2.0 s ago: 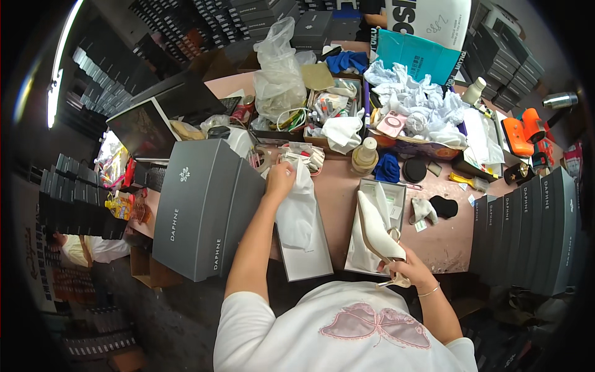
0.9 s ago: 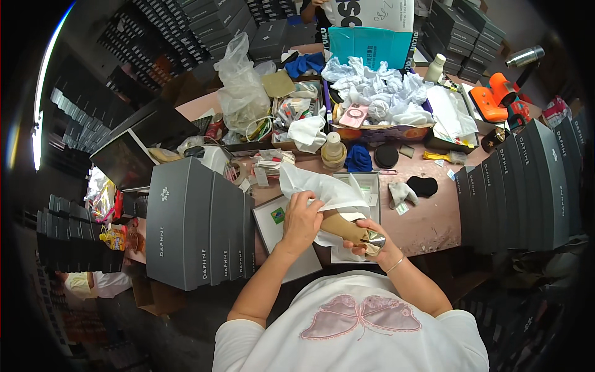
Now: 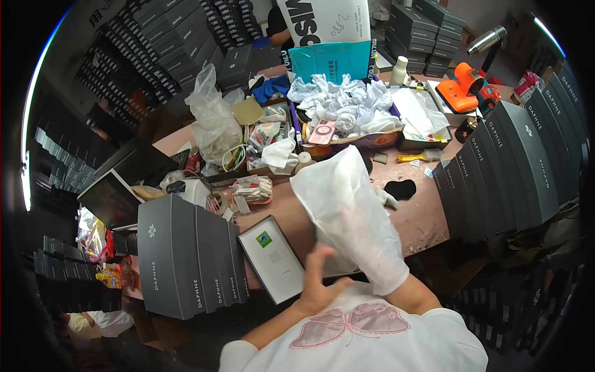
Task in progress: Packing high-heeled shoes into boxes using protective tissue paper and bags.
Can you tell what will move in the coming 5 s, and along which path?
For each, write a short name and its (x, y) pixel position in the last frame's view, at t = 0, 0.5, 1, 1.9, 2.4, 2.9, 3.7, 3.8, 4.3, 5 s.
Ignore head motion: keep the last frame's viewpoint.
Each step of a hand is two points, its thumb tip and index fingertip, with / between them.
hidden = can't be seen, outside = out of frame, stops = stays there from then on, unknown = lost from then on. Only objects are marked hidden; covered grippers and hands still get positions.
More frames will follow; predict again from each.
white fabric shoe bag: (351, 216) (293, 248) (410, 241) (338, 231) hidden hidden hidden hidden hidden hidden
gray shoebox base: (336, 223) (336, 223) (336, 223) (336, 223) (318, 227) (329, 242) (530, 138) (530, 138) hidden hidden
gray Daphne shoebox lid: (272, 259) (272, 259) (272, 259) (271, 249) (344, 225) (336, 235) (543, 125) stops
gray shoebox base: (184, 256) (184, 256) (184, 256) (184, 256) (184, 256) (184, 256) (184, 256) (184, 256) (236, 279) (331, 216)
gray Daphne shoebox lid: (156, 256) (156, 256) (156, 256) (156, 256) (156, 256) (156, 256) (156, 256) (160, 257) (253, 256) (300, 242)
left hand: (352, 280)/(329, 243) (269, 261)/(261, 218) (367, 226)/(361, 206) (297, 264)/(291, 262) (321, 243)/(312, 238) (319, 250)/(319, 247) (335, 253)/(315, 209) (181, 247)/(155, 232) (224, 277)/(219, 259) (272, 241)/(270, 235)
right hand: (346, 200)/(336, 195) (368, 236)/(340, 234) (417, 246)/(405, 238) (346, 229)/(342, 209) (366, 234)/(364, 236) (353, 238)/(351, 240) (572, 231)/(572, 217) (523, 242)/(523, 228) (291, 274)/(291, 250) (322, 271)/(321, 264)

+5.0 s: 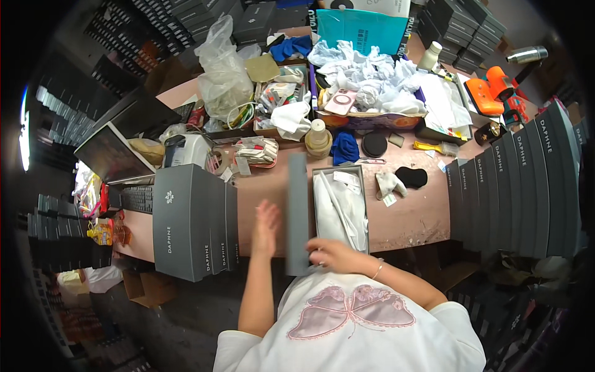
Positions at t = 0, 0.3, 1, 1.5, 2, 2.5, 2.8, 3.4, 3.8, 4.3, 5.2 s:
gray Daphne shoebox lid: (297, 214) (265, 218) stops
white fabric shoe bag: (333, 214) (335, 218) (333, 231) (311, 226) (307, 227) (318, 223) (237, 204) (244, 202) stops
white slingback high-heeled shoe: hidden hidden hidden hidden (313, 246) (327, 226) (336, 211) (309, 235) (297, 230) (301, 223) (311, 240)
crumpled tissue paper wad: hidden hidden hidden hidden hidden hidden hidden hidden (297, 242) (346, 190) (346, 190)
left hand: (269, 210)/(268, 203) (309, 220)/(308, 206) (311, 215)/(334, 213) (297, 214)/(308, 203) (282, 207)/(302, 199) (269, 198)/(288, 191) (170, 196)/(180, 188) (312, 243)/(321, 220) (293, 258)/(293, 224) (296, 227)/(303, 219) (294, 200)/(301, 198)
right hand: (318, 250)/(317, 242) (355, 216)/(356, 201) (347, 221)/(344, 210) (339, 211)/(339, 204) (341, 231)/(343, 216) (328, 254)/(328, 221) (350, 224)/(356, 205) (321, 234)/(317, 215) (300, 253)/(295, 232) (311, 229)/(312, 213) (292, 249)/(297, 241)

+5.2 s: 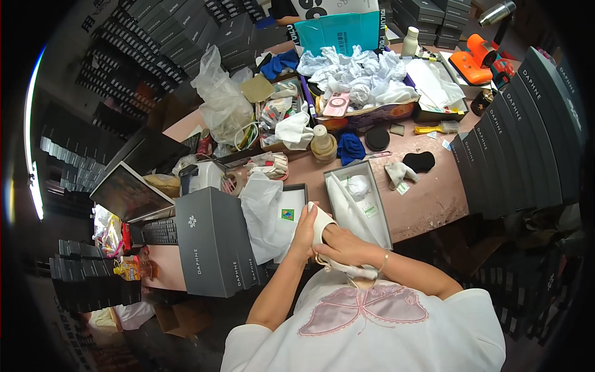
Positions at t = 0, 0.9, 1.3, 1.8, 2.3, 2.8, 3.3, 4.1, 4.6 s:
white slingback high-heeled shoe: (333, 240) (341, 232) (338, 233) (337, 244) (309, 232) (323, 247) (329, 226) (285, 213) (276, 217)
crumpled tissue paper wad: (358, 186) (358, 186) (358, 186) (358, 186) (357, 184) (348, 185) (328, 219) hidden hidden
white fabric shoe bag: hidden hidden hidden hidden hidden hidden hidden (361, 211) (335, 211)
white tissue paper sheet: (350, 209) (350, 209) (350, 209) (350, 209) (350, 209) (350, 209) (350, 209) (345, 212) (370, 228)
left hand: (310, 205)/(317, 202) (320, 200)/(326, 181) (330, 209)/(327, 190) (325, 234)/(316, 213) (286, 196)/(306, 185) (326, 269)/(311, 240) (339, 251)/(319, 223) (289, 221)/(266, 211) (312, 237)/(312, 221)
right hand: (316, 250)/(320, 242) (352, 238)/(350, 203) (332, 233)/(328, 219) (320, 224)/(323, 220) (361, 189)/(353, 176) (357, 192)/(353, 175) (331, 229)/(329, 216) (352, 237)/(357, 212) (347, 219)/(344, 205)

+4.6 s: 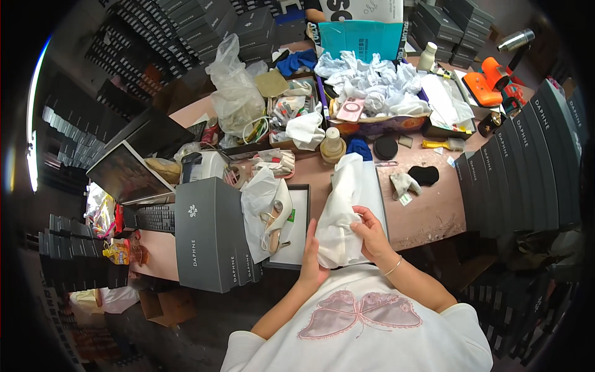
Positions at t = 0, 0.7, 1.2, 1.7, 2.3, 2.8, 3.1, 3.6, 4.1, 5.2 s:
white fabric shoe bag: (341, 214) (319, 227) (339, 231) (355, 204) (360, 194) stops
white slingback high-heeled shoe: hidden (340, 193) (391, 220) (417, 182) (347, 229) (326, 232) (327, 230) (323, 240) stops
crumpled tissue paper wad: hidden hidden hidden (424, 183) (355, 231) (364, 198) stops
left hand: (315, 238)/(315, 222) (291, 233)/(304, 225) (282, 206)/(297, 204) (373, 243)/(368, 241) (347, 249)/(354, 236) (327, 249)/(331, 233) (311, 231)/(329, 224) (302, 198)/(311, 203) (301, 202)/(308, 198) (302, 201)/(311, 196)
right hand: (352, 223)/(349, 209) (326, 259)/(322, 242) (397, 231)/(393, 225) (438, 199)/(433, 201) (355, 224)/(358, 209) (363, 205)/(368, 192) (310, 228)/(320, 225) (299, 235)/(311, 230) (342, 242)/(326, 234) (321, 253)/(322, 246)

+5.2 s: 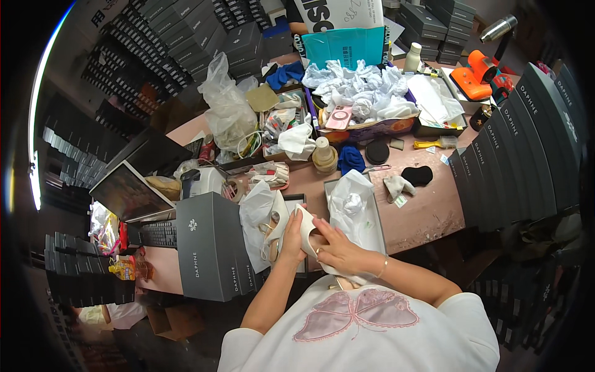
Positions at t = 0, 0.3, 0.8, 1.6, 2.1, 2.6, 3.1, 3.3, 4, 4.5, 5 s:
white slingback high-heeled shoe: (320, 244) (323, 239) (337, 241) (312, 242) (334, 233) (343, 227) (332, 230) (329, 221) (332, 224) (330, 225) (311, 238)
crumpled tissue paper wad: (352, 204) (352, 204) (352, 204) (353, 203) (360, 216) (345, 224) hidden hidden hidden hidden hidden
small off-white cleaning cloth: (398, 186) (398, 186) (398, 186) (398, 186) (398, 186) (398, 186) (398, 186) (394, 186) (388, 200) (363, 216) (329, 145)
left hand: (296, 211)/(305, 205) (304, 207)/(310, 196) (321, 214)/(324, 192) (307, 235)/(310, 229) (345, 257)/(335, 232) (357, 259)/(338, 232) (322, 240)/(340, 245) (321, 232)/(341, 240) (330, 234)/(350, 223) (327, 234)/(344, 227) (313, 251)/(326, 239)
right hand: (317, 259)/(318, 254) (349, 276)/(345, 264) (341, 243)/(333, 233) (356, 214)/(360, 205) (364, 223)/(359, 203) (344, 234)/(344, 219) (352, 220)/(355, 196) (397, 192)/(400, 184) (390, 191)/(391, 194) (367, 200)/(365, 198) (326, 140)/(326, 137)

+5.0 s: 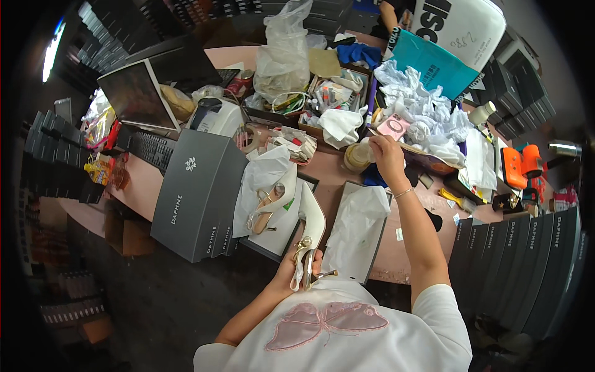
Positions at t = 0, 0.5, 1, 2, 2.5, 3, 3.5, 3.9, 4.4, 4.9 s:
white slingback high-heeled shoe: (310, 232) (315, 236) (312, 226) (346, 236) (340, 233) (333, 225) (364, 257) (347, 229) (353, 231) (356, 227)
small off-white cleaning cloth: (372, 149) (367, 144) (388, 149) (330, 282) (328, 274) (333, 278) (355, 284) (372, 289) (338, 257) (320, 293)
left hand: (305, 247)/(323, 239) (305, 253)/(327, 253) (304, 236)/(321, 254) (330, 243)/(339, 260) (327, 240)/(340, 247) (307, 222)/(343, 219) (336, 250)/(342, 241) (316, 225)/(330, 227) (324, 228)/(339, 226) (332, 221)/(342, 219)
right hand: (372, 143)/(373, 139) (362, 150)/(369, 136) (381, 150)/(391, 141) (337, 291)/(332, 282) (330, 282)/(327, 274) (342, 277)/(336, 272) (322, 291)/(321, 284) (375, 281)/(374, 277) (338, 267)/(341, 257) (322, 298)/(321, 291)

